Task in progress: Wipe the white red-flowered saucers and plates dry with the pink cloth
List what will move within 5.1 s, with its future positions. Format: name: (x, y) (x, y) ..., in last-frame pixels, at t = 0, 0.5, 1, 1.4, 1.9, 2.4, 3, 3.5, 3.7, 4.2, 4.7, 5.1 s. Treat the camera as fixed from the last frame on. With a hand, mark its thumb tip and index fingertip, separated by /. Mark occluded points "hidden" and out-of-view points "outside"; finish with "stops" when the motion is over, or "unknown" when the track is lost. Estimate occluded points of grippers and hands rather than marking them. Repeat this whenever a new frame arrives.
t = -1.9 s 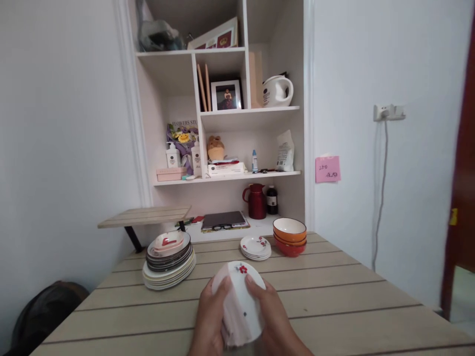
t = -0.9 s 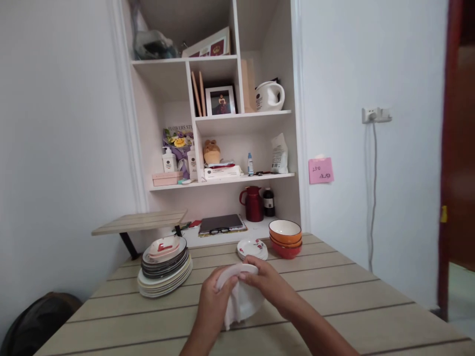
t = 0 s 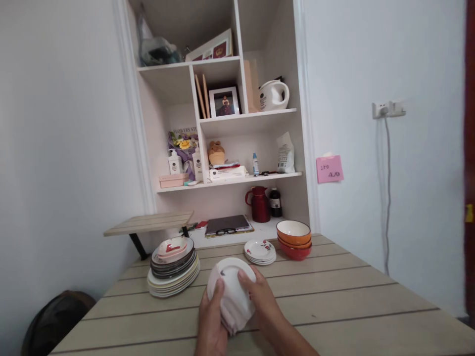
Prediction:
white red-flowered saucer: (232, 290) (230, 296) (237, 306) (237, 301) (235, 298) (241, 305) (238, 300) (232, 293) (237, 296) (243, 306) (243, 292) (235, 295)
pink cloth: (233, 305) (229, 307) (229, 315) (234, 315) (233, 310) (237, 316) (234, 307) (228, 301) (234, 303) (238, 307) (232, 292) (229, 297)
left hand: (225, 279)/(223, 274) (225, 282)/(220, 274) (229, 288)/(229, 279) (229, 285)/(229, 280) (225, 285)/(226, 278) (235, 290)/(234, 282) (231, 286)/(232, 280) (226, 286)/(228, 282) (231, 288)/(233, 283) (234, 289)/(237, 283) (235, 287)/(243, 284) (230, 288)/(231, 282)
right hand: (238, 270)/(238, 269) (235, 284)/(236, 271) (240, 279)/(242, 290) (245, 273)/(241, 281) (244, 274)/(239, 274) (241, 281)/(243, 284) (247, 273)/(252, 283) (246, 273)/(249, 279) (241, 281)/(246, 275) (244, 280)/(251, 285) (255, 277)/(253, 273) (241, 283)/(240, 271)

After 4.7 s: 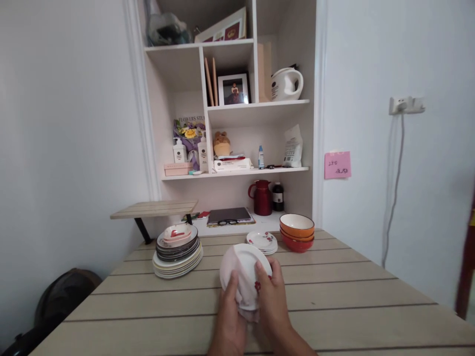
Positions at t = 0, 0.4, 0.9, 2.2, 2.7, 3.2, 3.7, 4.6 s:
white red-flowered saucer: (246, 277) (238, 279) (248, 277) (242, 282) (241, 281) (237, 281) (240, 286) (247, 295)
pink cloth: (235, 277) (232, 281) (235, 280) (238, 293) (240, 297) (238, 297) (234, 300) (243, 301)
left hand: (239, 272)/(246, 270) (234, 273)/(234, 268) (239, 279)/(224, 258) (234, 278)/(229, 270) (233, 273)/(232, 276) (227, 269)/(225, 269) (230, 270)/(230, 272) (239, 278)/(238, 275)
right hand: (259, 264)/(256, 260) (245, 268)/(244, 258) (253, 263)/(254, 268) (248, 276)/(248, 281) (245, 272)/(250, 279) (245, 266)/(242, 263) (244, 278)/(243, 260) (244, 275)/(247, 283)

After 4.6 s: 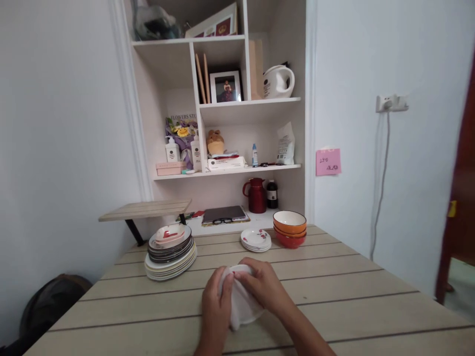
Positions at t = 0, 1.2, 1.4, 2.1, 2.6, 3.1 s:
white red-flowered saucer: (240, 294) (237, 285) (239, 283) stops
pink cloth: (237, 301) (233, 300) (235, 298) (236, 291) (243, 301) (233, 294)
left hand: (232, 277)/(232, 274) (227, 270)/(228, 266) (226, 270)/(229, 266) (234, 275)/(233, 265) (240, 286)/(235, 264) (226, 271)/(223, 266)
right hand: (237, 274)/(241, 282) (244, 263)/(242, 260) (246, 262)/(246, 257) (244, 269)/(243, 267) (246, 274)/(235, 274) (243, 267)/(241, 266)

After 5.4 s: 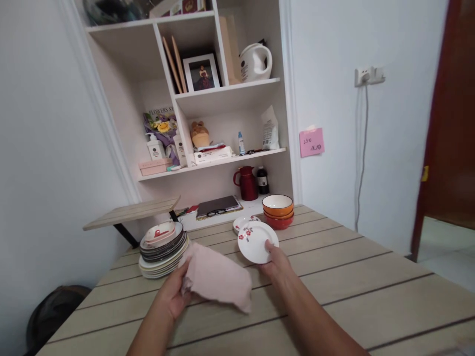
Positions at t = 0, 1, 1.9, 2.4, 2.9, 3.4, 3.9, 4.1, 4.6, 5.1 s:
white red-flowered saucer: (258, 242) (249, 246) (239, 255) (231, 263) (232, 263) (233, 264) (226, 272) (222, 276) (227, 272) (227, 272)
pink cloth: hidden (204, 298) (212, 296) (225, 267) (230, 271) (232, 268) (219, 267) (222, 264) (223, 265) (213, 263)
right hand: (264, 240)/(265, 239) (255, 244)/(257, 240) (244, 249)/(245, 245) (238, 251)/(231, 253) unknown

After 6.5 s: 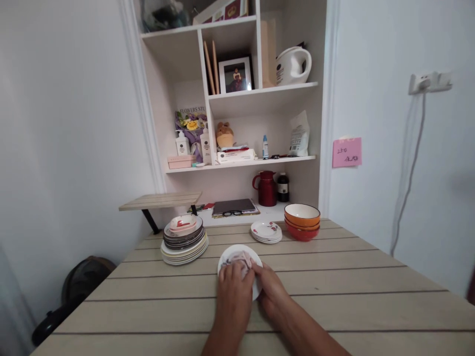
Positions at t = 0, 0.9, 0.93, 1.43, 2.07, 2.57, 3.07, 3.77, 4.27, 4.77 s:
white red-flowered saucer: (240, 273) (243, 271) (244, 271) (243, 271) (248, 268) (245, 269) (249, 262) (241, 271) (244, 268) (246, 268)
pink cloth: (239, 264) (226, 265) (225, 264) (225, 262) (228, 265) (249, 276) (252, 269) (245, 267) (248, 270) (238, 264)
left hand: (246, 279)/(255, 268) (229, 273)/(229, 258) (228, 272)/(228, 257) (230, 276)/(234, 260) (228, 272)/(222, 249) (244, 286)/(257, 271) (250, 289)/(260, 279) (247, 283)/(256, 274) (250, 285)/(258, 277) (239, 280)/(246, 271)
right hand: (247, 259)/(245, 259) (249, 258)/(247, 257) (250, 258)/(248, 257) (248, 259)/(246, 256) (254, 259)/(251, 256) (252, 258)/(249, 258) (257, 252)/(250, 254) (249, 254)/(244, 258) stops

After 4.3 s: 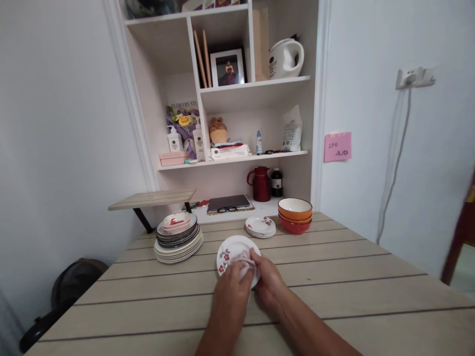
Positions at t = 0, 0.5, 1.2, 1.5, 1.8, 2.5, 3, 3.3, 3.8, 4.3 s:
white red-flowered saucer: (239, 263) (241, 263) (236, 268) (234, 270) (234, 270) (235, 272) (234, 273) (232, 275) (232, 274) (235, 271)
pink cloth: (243, 265) (233, 259) (241, 265) (230, 259) (235, 259) (235, 260) (233, 258) (219, 252) (232, 257) (233, 258)
left hand: (245, 280)/(253, 272) (234, 275)/(241, 266) (242, 282)/(250, 274) (231, 272)/(237, 264) (238, 276)/(246, 265) (239, 274)/(247, 263) (236, 273)/(244, 261) (221, 264)/(224, 254) (234, 271)/(240, 261) (234, 276)/(242, 264)
right hand: (247, 248)/(242, 252) (247, 249)/(243, 252) (242, 253)/(241, 256) (240, 254)/(236, 255) (241, 255)/(237, 256) (240, 255)/(236, 257) (240, 254)/(235, 256) (237, 256)/(233, 258) (236, 256)/(232, 258) (241, 253)/(237, 256)

